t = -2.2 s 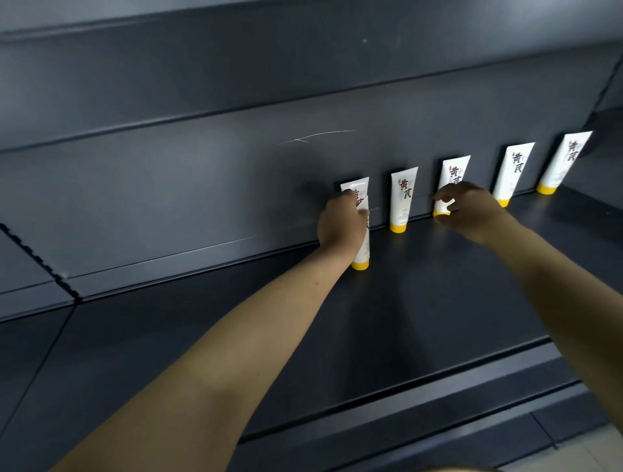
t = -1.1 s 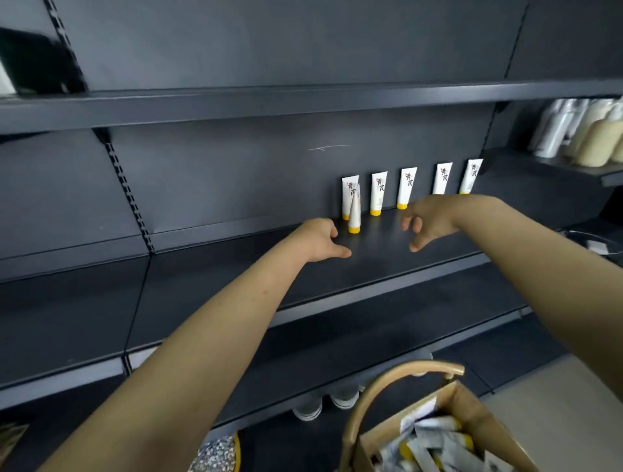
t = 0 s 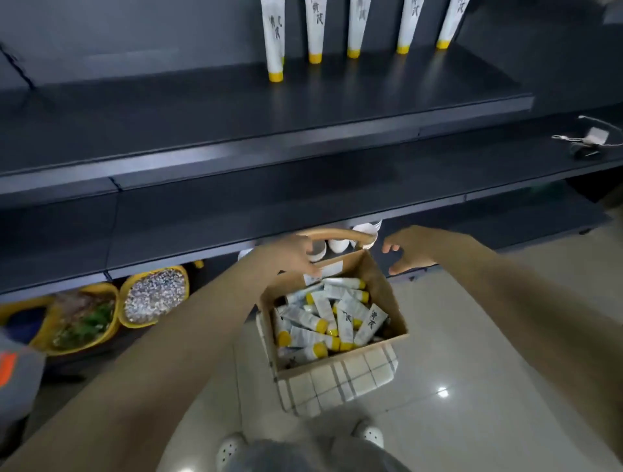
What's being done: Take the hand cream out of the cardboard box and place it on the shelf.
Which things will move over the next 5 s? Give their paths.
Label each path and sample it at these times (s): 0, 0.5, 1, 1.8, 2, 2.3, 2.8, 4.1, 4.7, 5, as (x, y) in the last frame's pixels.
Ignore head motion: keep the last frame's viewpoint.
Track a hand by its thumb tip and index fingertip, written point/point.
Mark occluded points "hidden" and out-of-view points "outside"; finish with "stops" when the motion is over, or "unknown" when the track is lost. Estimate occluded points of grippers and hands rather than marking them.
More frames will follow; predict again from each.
white hand cream tube with yellow cap: (304, 318) (304, 318) (304, 318) (311, 319) (311, 315) (308, 299) (366, 210) (555, 101) (473, 40) (466, 32)
white hand cream tube with yellow cap: hidden (353, 306) (353, 306) (357, 309) (357, 307) (358, 278) (440, 201) (600, 101) (514, 41) (493, 38)
left hand: (324, 274)/(312, 252) (301, 320)/(287, 307) (299, 299)/(285, 295) (311, 313)/(289, 305) (308, 312)/(294, 304) (306, 289)/(300, 283) (370, 194)/(366, 180) (552, 73)/(547, 71) (471, 23)/(470, 21) (462, 15)/(461, 15)
right hand: (389, 273)/(383, 252) (376, 308)/(370, 294) (355, 305)/(348, 289) (353, 305)/(351, 297) (353, 298)/(350, 292) (359, 266)/(359, 262) (451, 175)/(449, 169) (620, 66)/(614, 66) (526, 16)/(522, 15) (503, 14)/(500, 19)

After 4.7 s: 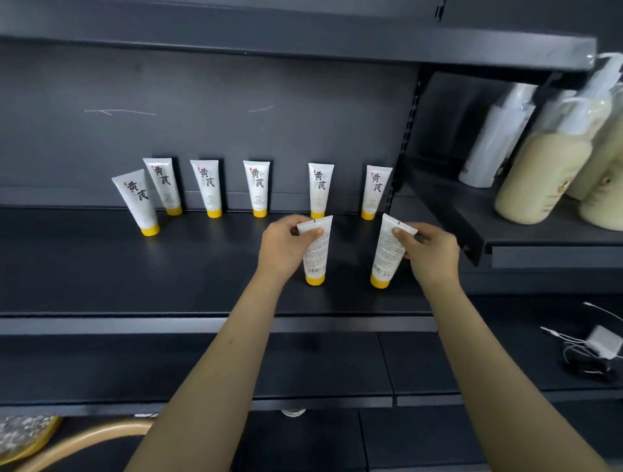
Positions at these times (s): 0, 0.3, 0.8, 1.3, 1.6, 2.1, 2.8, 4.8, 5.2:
white hand cream tube with yellow cap: (315, 250) (315, 238) (319, 228) (322, 217) (321, 219) (319, 220) (323, 216) (306, 190) (306, 190)
white hand cream tube with yellow cap: (390, 251) (384, 234) (385, 221) (378, 211) (373, 205) (374, 206) (372, 204) hidden hidden
left hand: (320, 229)/(318, 226) (327, 211)/(323, 212) (329, 198)/(323, 197) (323, 184)/(318, 183) (322, 179)/(315, 177) (324, 184)/(317, 185) (321, 191)/(311, 180) outside outside
right hand: (398, 229)/(397, 226) (388, 214)/(391, 216) (391, 201)/(397, 208) (384, 192)/(389, 193) (378, 185)/(385, 183) (377, 185)/(383, 182) (373, 187)/(377, 172) outside outside

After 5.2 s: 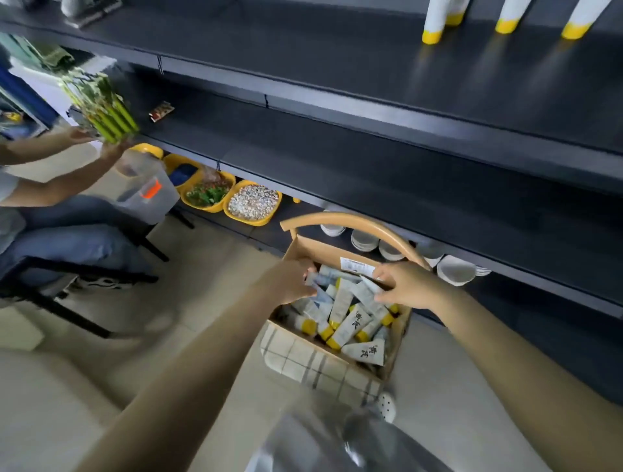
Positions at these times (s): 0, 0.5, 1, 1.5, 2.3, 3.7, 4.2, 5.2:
white hand cream tube with yellow cap: hidden (312, 310) (313, 314) (313, 313) (317, 309) outside (617, 62) (516, 2)
white hand cream tube with yellow cap: (349, 327) (349, 327) (349, 327) (348, 329) (348, 332) outside outside outside
left hand: (317, 290)/(314, 270) (306, 312)/(305, 300) (308, 310)/(311, 298) (309, 300)/(307, 285) (314, 298)/(315, 296) outside outside outside
right hand: (374, 297)/(371, 274) (355, 323)/(362, 309) (348, 323)/(359, 309) (349, 325)/(361, 311) (350, 326)/(357, 322) outside outside outside

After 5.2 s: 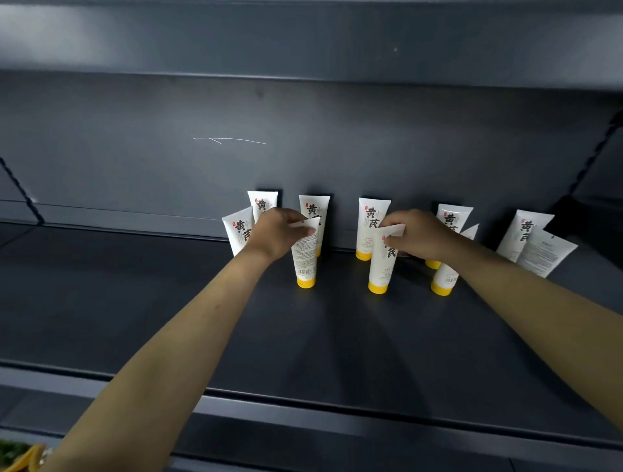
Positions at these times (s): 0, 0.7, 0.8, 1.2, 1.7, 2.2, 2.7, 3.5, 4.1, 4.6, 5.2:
white hand cream tube with yellow cap: (385, 259) (374, 257) (374, 257) stops
left hand: (314, 228)/(307, 220) (309, 225)/(303, 213) (311, 224)/(304, 212) (308, 222)/(309, 207) (319, 265)/(316, 223) outside/(365, 444) outside outside outside outside outside
right hand: (382, 240)/(379, 232) (371, 247)/(372, 230) (371, 247)/(370, 229) (370, 245)/(366, 219) (402, 274)/(391, 233) outside/(515, 460) outside outside outside outside outside

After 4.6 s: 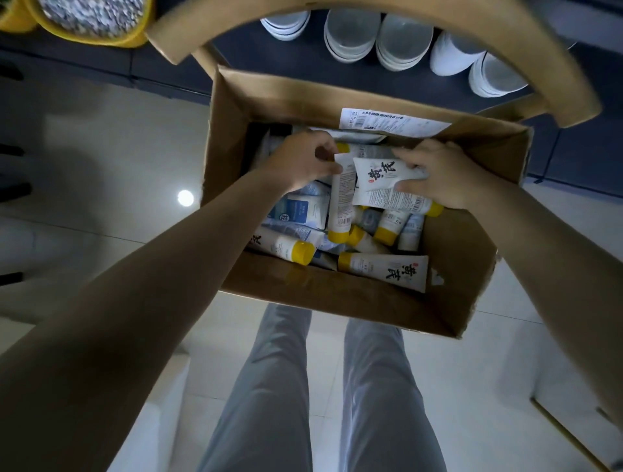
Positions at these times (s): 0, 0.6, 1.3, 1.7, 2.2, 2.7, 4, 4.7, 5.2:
white hand cream tube with yellow cap: (342, 197) (328, 196) (401, 229) hidden hidden hidden hidden hidden hidden
white hand cream tube with yellow cap: (389, 174) (383, 190) outside hidden hidden hidden hidden hidden hidden
left hand: (342, 170)/(337, 160) (324, 177)/(333, 159) unknown
right hand: (394, 185)/(393, 147) (380, 211)/(383, 170) unknown

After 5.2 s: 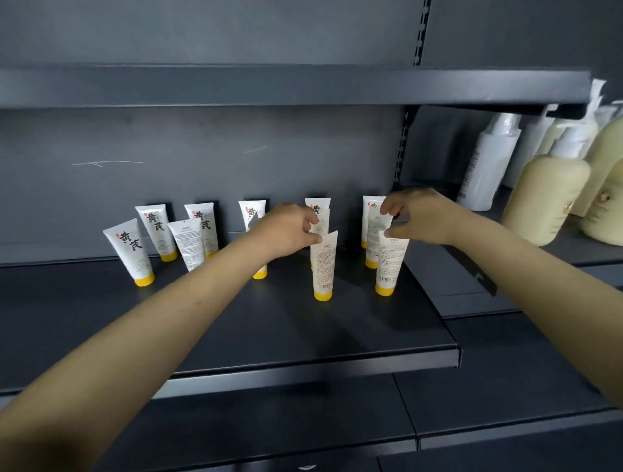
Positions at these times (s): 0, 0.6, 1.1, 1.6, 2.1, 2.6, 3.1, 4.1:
left hand: (322, 236)/(317, 220) (324, 447)/(309, 391) outside outside outside outside outside outside
right hand: (385, 233)/(381, 213) (433, 433)/(406, 369) outside outside outside outside outside outside

